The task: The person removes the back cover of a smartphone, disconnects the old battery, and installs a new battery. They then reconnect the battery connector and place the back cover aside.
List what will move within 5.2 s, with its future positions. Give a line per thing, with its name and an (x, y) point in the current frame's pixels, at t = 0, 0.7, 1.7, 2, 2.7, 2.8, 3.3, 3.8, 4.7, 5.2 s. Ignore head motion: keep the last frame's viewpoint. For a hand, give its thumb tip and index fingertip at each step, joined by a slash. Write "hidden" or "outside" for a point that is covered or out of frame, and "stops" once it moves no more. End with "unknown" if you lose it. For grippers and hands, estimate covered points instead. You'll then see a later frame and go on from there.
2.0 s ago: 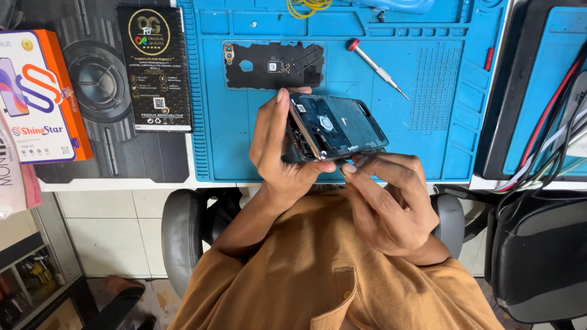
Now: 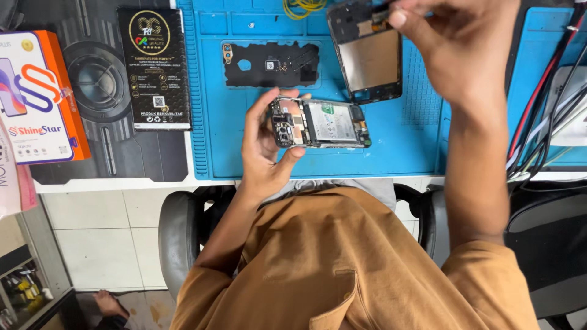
opened smartphone body with battery: (320, 124) (315, 135) (318, 131) (318, 131) (318, 131) (318, 131) (318, 131) (320, 127) (333, 97) (337, 84)
black phone screen panel with metal backing: (365, 50) (317, 57) (290, 57) (292, 38) (277, 57) stops
left hand: (305, 148)/(275, 90) (292, 167)/(275, 108) (293, 168)/(277, 101) (260, 121)/(228, 74) (260, 93)/(208, 23) (257, 89)/(209, 19) (266, 110)/(209, 40) (298, 156)/(287, 95) (332, 129)/(314, 86) (340, 116)/(329, 84)
right hand: (401, 16)/(406, 6) (289, 20)/(285, 15) (252, 33)/(251, 28) (269, 7)/(271, 7) (308, 27)/(307, 18) (349, 27)/(349, 24) (406, 113)/(406, 98) (327, 143)/(327, 123) (344, 106)/(346, 94) (355, 90)/(361, 85)

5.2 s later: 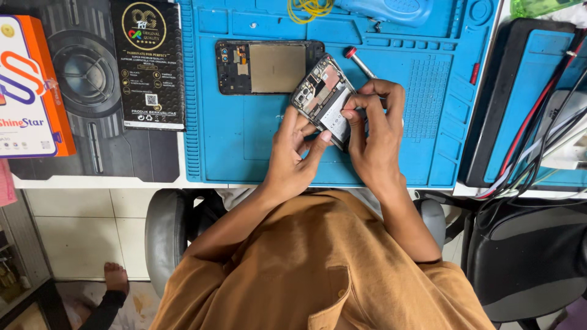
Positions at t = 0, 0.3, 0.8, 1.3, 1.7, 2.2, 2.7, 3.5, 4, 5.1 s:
opened smartphone body with battery: (327, 101) (326, 95) (321, 96) (324, 96) (318, 92) (323, 92) (321, 92) (326, 96) (325, 94) (338, 100)
left hand: (328, 133)/(319, 100) (324, 129)/(313, 94) (318, 132)/(309, 96) (321, 137)/(312, 99) (320, 133)/(307, 95) (324, 133)/(313, 97) (323, 130)/(308, 91) (325, 139)/(314, 102) (325, 138)/(311, 99) (336, 146)/(322, 99)
right hand: (346, 108)/(351, 104) (351, 103)/(356, 97) (338, 113)/(343, 105) (347, 105)/(350, 102) (348, 105)/(345, 104) (338, 107)/(352, 96) (349, 111)/(347, 111) (346, 113)/(351, 110) (345, 111)/(354, 110) (358, 114)/(365, 116)

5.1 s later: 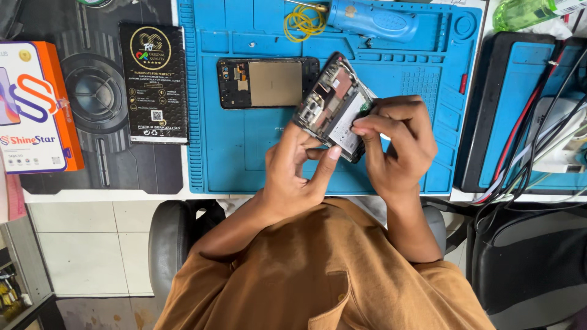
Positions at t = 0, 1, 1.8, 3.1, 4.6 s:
opened smartphone body with battery: (337, 106) (333, 103) (332, 102) (345, 114) (367, 92)
left hand: (336, 150)/(322, 106) (332, 145)/(312, 101) (336, 149)/(319, 105) (345, 115)/(320, 65) (327, 111)/(325, 81)
right hand: (356, 119)/(363, 120) (356, 116)/(357, 115) (357, 122)/(365, 116) (365, 139)/(364, 110) (381, 127)/(380, 91)

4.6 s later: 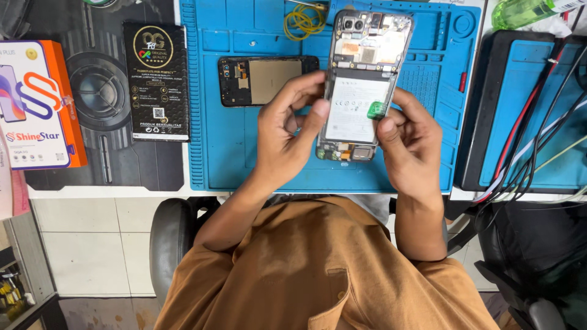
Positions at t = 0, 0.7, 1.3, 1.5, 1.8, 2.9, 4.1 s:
opened smartphone body with battery: (364, 87) (366, 92) (371, 90) (370, 92) (354, 94) (362, 108) (352, 131)
left hand: (325, 106)/(324, 77) (343, 129)/(329, 104) (352, 138)/(337, 118) (353, 142)/(342, 122) (335, 136)/(317, 114) (333, 139)/(320, 117) (322, 156)/(310, 130)
right hand: (378, 121)/(377, 87) (380, 96)/(396, 84) (384, 95)/(391, 89) (379, 96)/(387, 92) (379, 102)/(388, 94) (393, 110)/(403, 101) (386, 129)/(396, 114)

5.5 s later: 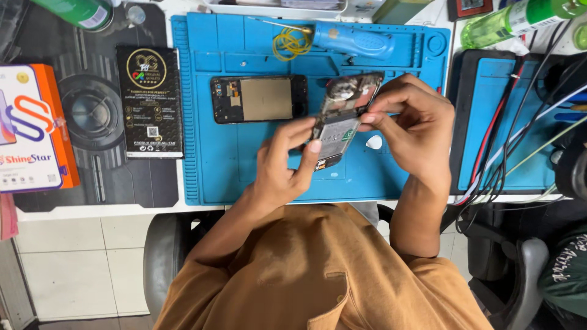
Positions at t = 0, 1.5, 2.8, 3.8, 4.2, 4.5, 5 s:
opened smartphone body with battery: (342, 119) (329, 108) (325, 101) (338, 117) (338, 117) (340, 120) (338, 122)
left hand: (318, 142)/(309, 120) (310, 138)/(299, 119) (333, 155)/(307, 108) (346, 161)/(328, 103) (344, 161)/(333, 113) (347, 157)/(330, 108) (349, 156)/(331, 110)
right hand: (363, 111)/(370, 106) (347, 117)/(351, 108) (321, 146)/(329, 134) (336, 156)/(347, 148) (339, 155)/(348, 152) stops

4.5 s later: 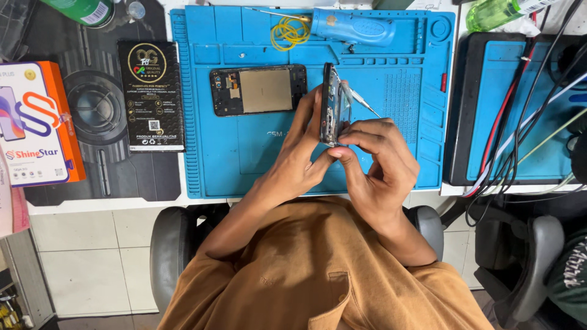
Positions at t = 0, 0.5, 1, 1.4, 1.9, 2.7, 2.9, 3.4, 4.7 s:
opened smartphone body with battery: (335, 105) (332, 107) (331, 110) (325, 113) (313, 117) (311, 139) (310, 140) (311, 142) (311, 132)
left hand: (345, 145)/(323, 93) (347, 144)/(322, 94) (346, 145)/(333, 94) (344, 149)/(339, 116) (335, 157)/(324, 111) (345, 168)/(301, 122) (348, 165)/(302, 126) (351, 167)/(297, 130) (346, 161)/(301, 107)
right hand: (331, 143)/(347, 136) (332, 144)/(344, 139) (326, 147)/(343, 139) (325, 154)/(342, 142) (319, 166)/(343, 148) (347, 143)/(360, 138) (352, 143)/(358, 138) (355, 141)/(361, 140) (356, 139)/(364, 133)

